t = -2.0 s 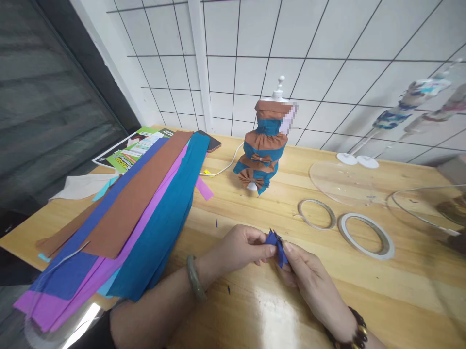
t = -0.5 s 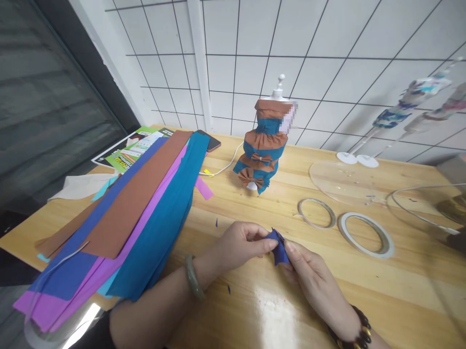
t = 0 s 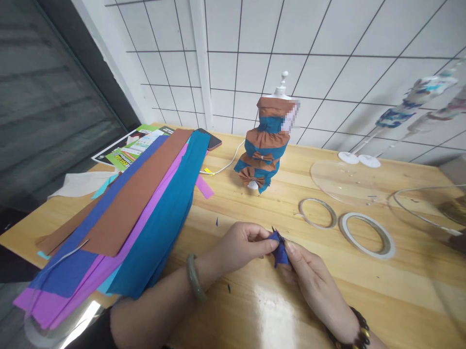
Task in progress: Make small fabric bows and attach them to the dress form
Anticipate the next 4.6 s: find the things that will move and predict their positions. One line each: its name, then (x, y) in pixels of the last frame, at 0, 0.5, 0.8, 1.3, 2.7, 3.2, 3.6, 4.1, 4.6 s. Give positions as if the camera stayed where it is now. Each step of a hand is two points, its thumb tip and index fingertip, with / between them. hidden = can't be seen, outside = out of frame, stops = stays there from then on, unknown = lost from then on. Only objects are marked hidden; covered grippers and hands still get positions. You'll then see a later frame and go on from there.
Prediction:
small dark blue fabric piece: (280, 250) (281, 251) (280, 252) (279, 253) (273, 251) stops
small black thread snips: (284, 243) (285, 244) (285, 244) (284, 244) (284, 250) (283, 249) (282, 248) (285, 253) (284, 252)
right hand: (284, 243)/(285, 267) (284, 245)/(282, 266) (284, 246)/(281, 265) (285, 247)/(280, 265) (285, 249)/(278, 264) (287, 247)/(293, 272) stops

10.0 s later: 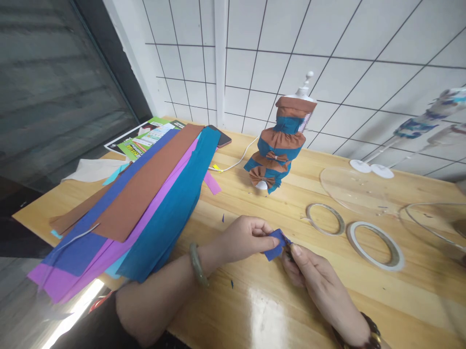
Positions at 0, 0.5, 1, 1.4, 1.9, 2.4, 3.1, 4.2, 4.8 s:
left hand: (285, 242)/(278, 246) (284, 242)/(278, 244) (283, 241)/(278, 244) (284, 240)/(279, 244) (285, 241)/(282, 245) (283, 243)/(279, 246) (286, 241)/(282, 245) (281, 238)/(275, 236) (278, 233)/(273, 226)

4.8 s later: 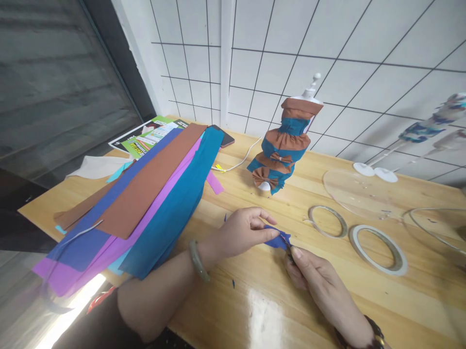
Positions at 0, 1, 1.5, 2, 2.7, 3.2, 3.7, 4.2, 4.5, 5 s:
left hand: (281, 234)/(276, 227) (283, 246)/(283, 220) (283, 247)/(283, 221) (282, 245)/(283, 221) (281, 244)/(282, 220) (280, 243)/(283, 222) (280, 243)/(283, 222) (280, 243)/(283, 222) (279, 243)/(283, 222) (282, 245)/(284, 223)

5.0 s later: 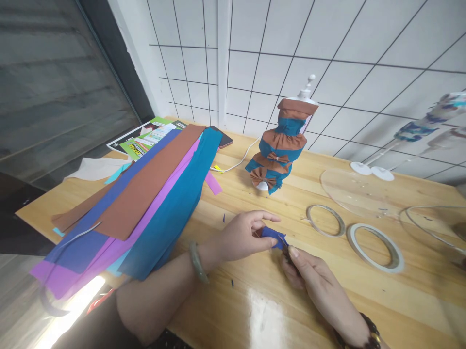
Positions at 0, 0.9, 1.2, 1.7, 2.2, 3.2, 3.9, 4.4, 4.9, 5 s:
small dark blue fabric piece: (274, 237) (273, 237) (273, 237) (272, 237) (273, 237) (275, 248) (276, 251) stops
right hand: (288, 247)/(297, 279) (288, 247)/(296, 277) (287, 248)/(296, 279) (287, 248)/(296, 276) (287, 249)/(295, 275) (287, 247)/(294, 273) stops

